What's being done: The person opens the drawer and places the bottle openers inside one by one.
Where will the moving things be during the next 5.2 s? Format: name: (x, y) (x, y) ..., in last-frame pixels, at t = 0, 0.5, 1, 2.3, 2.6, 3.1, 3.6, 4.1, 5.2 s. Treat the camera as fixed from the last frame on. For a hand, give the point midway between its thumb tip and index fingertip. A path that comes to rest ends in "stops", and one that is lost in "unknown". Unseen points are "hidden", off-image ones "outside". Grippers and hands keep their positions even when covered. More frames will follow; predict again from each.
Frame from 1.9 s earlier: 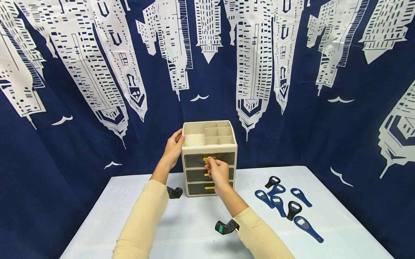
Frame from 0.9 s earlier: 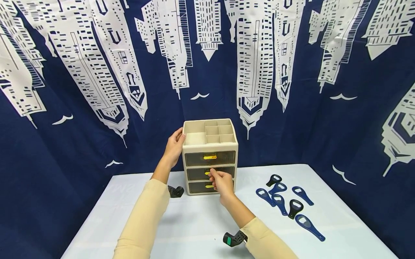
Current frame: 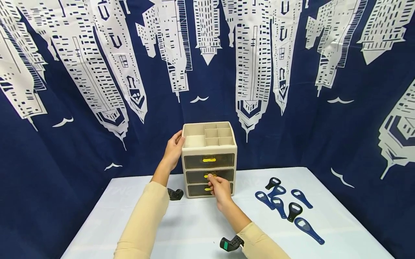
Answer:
translucent drawer with yellow handle: (209, 176) (210, 178) (209, 179) (210, 183) (210, 184) (210, 187) (210, 189) (210, 191) (211, 193)
right hand: (212, 177) (212, 180) (212, 181) (213, 189) (212, 191) (211, 193) (213, 195) (213, 199) (215, 215)

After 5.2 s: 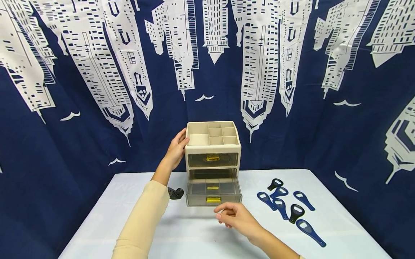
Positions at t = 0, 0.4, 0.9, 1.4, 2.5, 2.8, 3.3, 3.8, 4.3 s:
blue bottle opener: (267, 200) (267, 200) (267, 200) (267, 200) (267, 200) (267, 199) (267, 191) (263, 183) (238, 177)
right hand: (218, 214) (235, 195) (252, 177) (264, 183) (266, 196) (266, 195) (266, 187) (261, 179) (235, 174)

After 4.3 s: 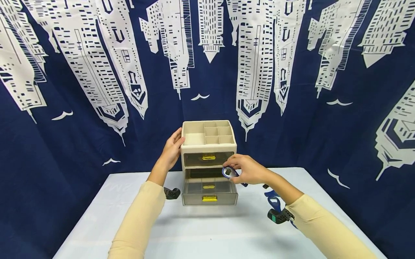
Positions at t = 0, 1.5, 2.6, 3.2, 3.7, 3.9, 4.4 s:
blue bottle opener: (233, 176) (202, 178) stops
right hand: (231, 173) (202, 174) (226, 173) (239, 176) (247, 181) (252, 182) (264, 190)

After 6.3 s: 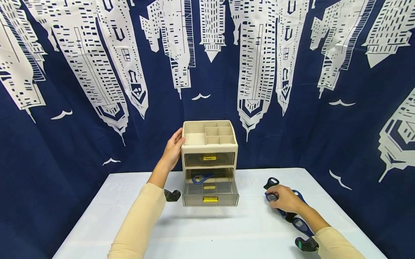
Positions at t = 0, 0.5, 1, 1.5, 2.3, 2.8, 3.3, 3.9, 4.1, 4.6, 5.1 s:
blue bottle opener: (275, 201) (267, 192) (244, 176) (216, 175) (199, 178) (199, 190) stops
right hand: (273, 199) (264, 187) (241, 171) (213, 172) (196, 173) (198, 172) (208, 171) (225, 171) (231, 171) (250, 175) (272, 184)

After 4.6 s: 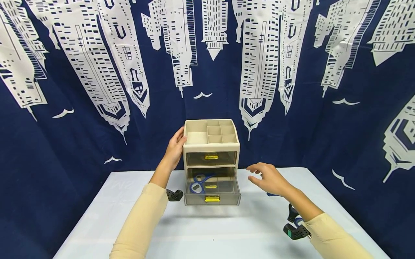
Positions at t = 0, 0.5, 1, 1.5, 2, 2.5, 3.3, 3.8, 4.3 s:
black bottle opener: (292, 213) (292, 213) (292, 213) (293, 212) (293, 211) (284, 199) (253, 175) (225, 173) (217, 177)
right hand: (252, 174) (274, 184) (288, 196) (293, 205) (293, 204) (283, 192) (252, 167) (222, 169) (214, 173)

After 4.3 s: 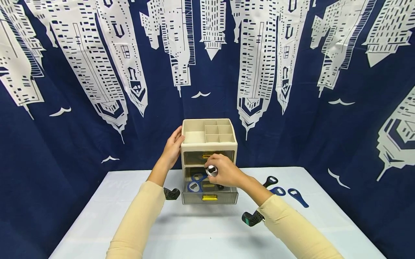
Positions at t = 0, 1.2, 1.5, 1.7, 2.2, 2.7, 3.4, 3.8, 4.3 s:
black bottle opener: (215, 176) (210, 188) stops
right hand: (211, 172) (224, 171) (234, 172) (240, 174) (257, 180) (275, 186) (292, 218) (298, 226) (293, 225)

